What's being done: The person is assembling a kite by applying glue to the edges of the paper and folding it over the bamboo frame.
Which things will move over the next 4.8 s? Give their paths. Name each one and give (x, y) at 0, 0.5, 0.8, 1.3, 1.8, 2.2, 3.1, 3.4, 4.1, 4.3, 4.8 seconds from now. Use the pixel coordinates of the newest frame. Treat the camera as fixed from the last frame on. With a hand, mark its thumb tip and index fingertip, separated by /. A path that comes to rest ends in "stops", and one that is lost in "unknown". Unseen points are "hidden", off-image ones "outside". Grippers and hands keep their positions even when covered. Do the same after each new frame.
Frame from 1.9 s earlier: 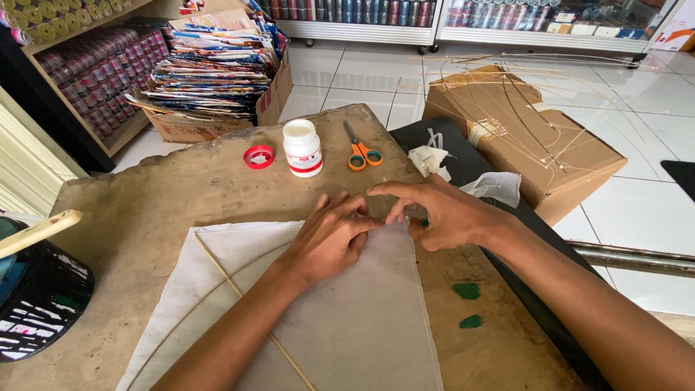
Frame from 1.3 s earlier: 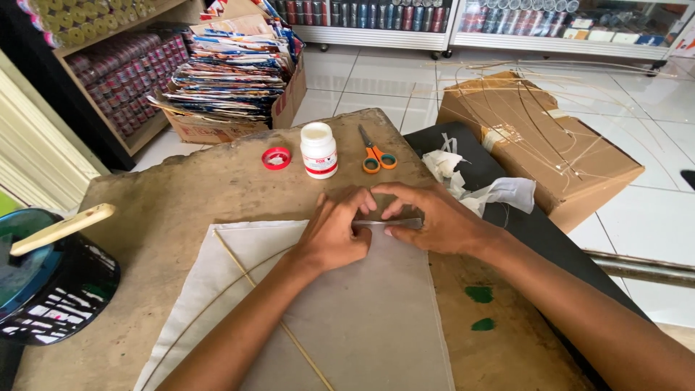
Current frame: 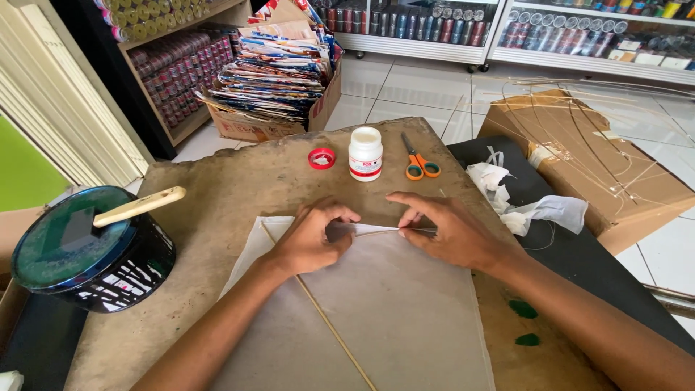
left hand: (349, 235)/(356, 221) (340, 231)/(346, 224) (342, 229)/(346, 229) (342, 228)/(344, 232) (351, 237)/(352, 231) (357, 234)/(361, 220) (358, 235)/(356, 227) (356, 235)/(356, 227) (354, 234)/(355, 233) stops
right hand: (404, 234)/(386, 198) (402, 234)/(381, 202) (397, 237)/(377, 203) (395, 235)/(375, 204) (398, 235)/(378, 203) (390, 237)/(376, 199) (397, 237)/(379, 208) (399, 238)/(379, 210) (407, 239)/(381, 212) stops

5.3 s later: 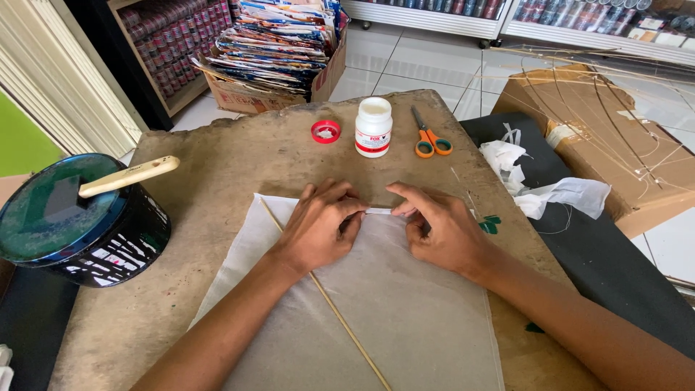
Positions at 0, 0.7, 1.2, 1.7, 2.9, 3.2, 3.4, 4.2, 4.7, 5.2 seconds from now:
left hand: (358, 215)/(362, 217) (336, 199)/(352, 193) (305, 211)/(316, 203) (318, 209)/(323, 202) (323, 205)/(318, 213) (323, 202)/(321, 213) (326, 204)/(325, 209) (335, 223)/(334, 211) (338, 223)/(336, 217) (336, 222)/(339, 218)
right hand: (417, 221)/(389, 191) (413, 221)/(389, 189) (404, 217)/(383, 186) (382, 220)/(366, 192) (373, 214)/(355, 189) (374, 215)/(357, 191) (367, 215)/(355, 190) (373, 211)/(351, 191) stops

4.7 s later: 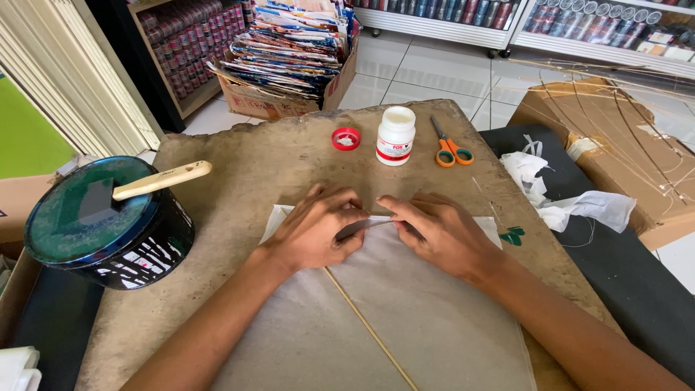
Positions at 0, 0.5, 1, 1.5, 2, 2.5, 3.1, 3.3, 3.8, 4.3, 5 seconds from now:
left hand: (364, 232)/(361, 226) (362, 231)/(365, 226) (360, 230)/(365, 227) (362, 230)/(368, 229) (363, 229)/(365, 230) (361, 230)/(354, 237) (373, 233)/(377, 229) (371, 234)/(373, 231) (347, 227)/(360, 218) (309, 218)/(322, 206) (292, 218)/(306, 203)
right hand: (399, 221)/(380, 204) (401, 222)/(377, 202) (398, 222)/(378, 202) (399, 223)/(379, 202) (411, 224)/(378, 202) (422, 236)/(376, 207) (433, 228)/(398, 183) (434, 230)/(394, 190) (426, 227)/(390, 193) (354, 231)/(340, 190) (342, 218)/(326, 196)

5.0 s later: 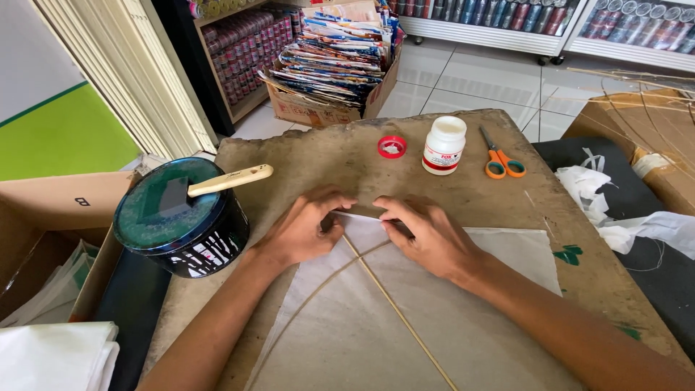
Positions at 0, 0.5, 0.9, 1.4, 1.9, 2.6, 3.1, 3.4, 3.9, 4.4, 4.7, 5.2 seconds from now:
left hand: (339, 222)/(352, 208) (330, 216)/(345, 208) (333, 216)/(341, 219) (332, 222)/(349, 220) (331, 222)/(347, 224) (351, 247)/(362, 224) (334, 237)/(321, 230) (322, 229)/(313, 228) (319, 231)/(314, 231) (373, 246)/(367, 232) (388, 249)/(384, 240) (388, 247)/(381, 247)
right hand: (387, 225)/(373, 203) (386, 222)/(374, 207) (387, 225)/(374, 208) (386, 227)/(371, 206) (394, 228)/(368, 210) (400, 232)/(368, 207) (405, 232)/(373, 207) (408, 231)/(378, 208) (418, 226)/(392, 197) (432, 234)/(400, 192) (437, 237)/(399, 207) (436, 235)/(404, 203)

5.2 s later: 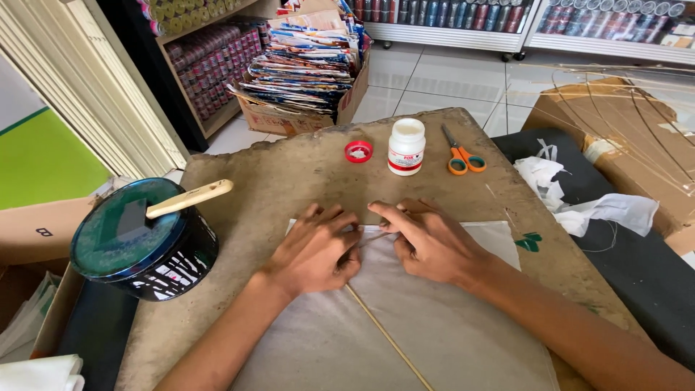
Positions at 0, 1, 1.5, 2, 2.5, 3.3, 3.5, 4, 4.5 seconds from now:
left hand: (356, 251)/(351, 251) (353, 256)/(361, 247) (344, 252)/(349, 223) (310, 225)/(321, 207) (306, 228)/(317, 221) (321, 226)/(324, 230) (320, 218)/(332, 210) (327, 213)/(332, 211) (315, 214)/(324, 208)
right hand: (402, 235)/(368, 206) (411, 236)/(372, 209) (410, 240)/(373, 210) (388, 234)/(354, 207) (353, 236)/(314, 217) (356, 231)/(329, 202) (353, 221)/(331, 201) (354, 223)/(337, 199) (351, 231)/(318, 199)

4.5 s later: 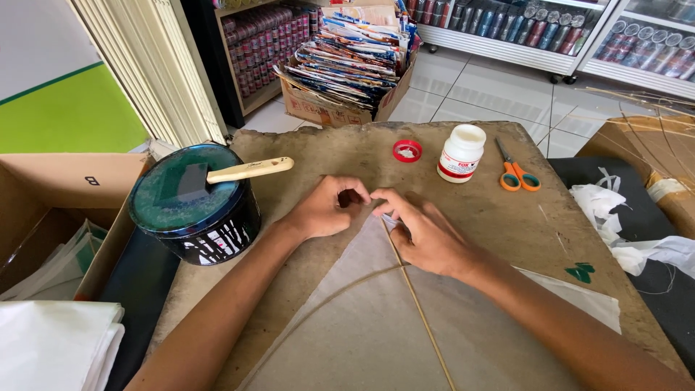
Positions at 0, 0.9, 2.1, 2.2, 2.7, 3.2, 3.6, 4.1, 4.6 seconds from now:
white paper kite with bamboo frame: (426, 320) (428, 324) (442, 339) (443, 339) (457, 335) (448, 332) (464, 341) (466, 336) (465, 335)
left hand: (360, 208)/(370, 204) (366, 219)/(356, 231) (420, 257)/(403, 232) (429, 261)/(419, 237) (445, 267)/(446, 258) (428, 263)/(417, 262) (404, 277)/(389, 276) (437, 269)/(433, 255) (435, 259)/(434, 253)
right hand: (399, 231)/(370, 193) (410, 232)/(383, 195) (493, 245)/(456, 203) (502, 243)/(476, 204) (517, 277)/(492, 233) (517, 270)/(494, 226) (503, 252)/(483, 210) (492, 249)/(457, 219) (509, 234)/(476, 199)

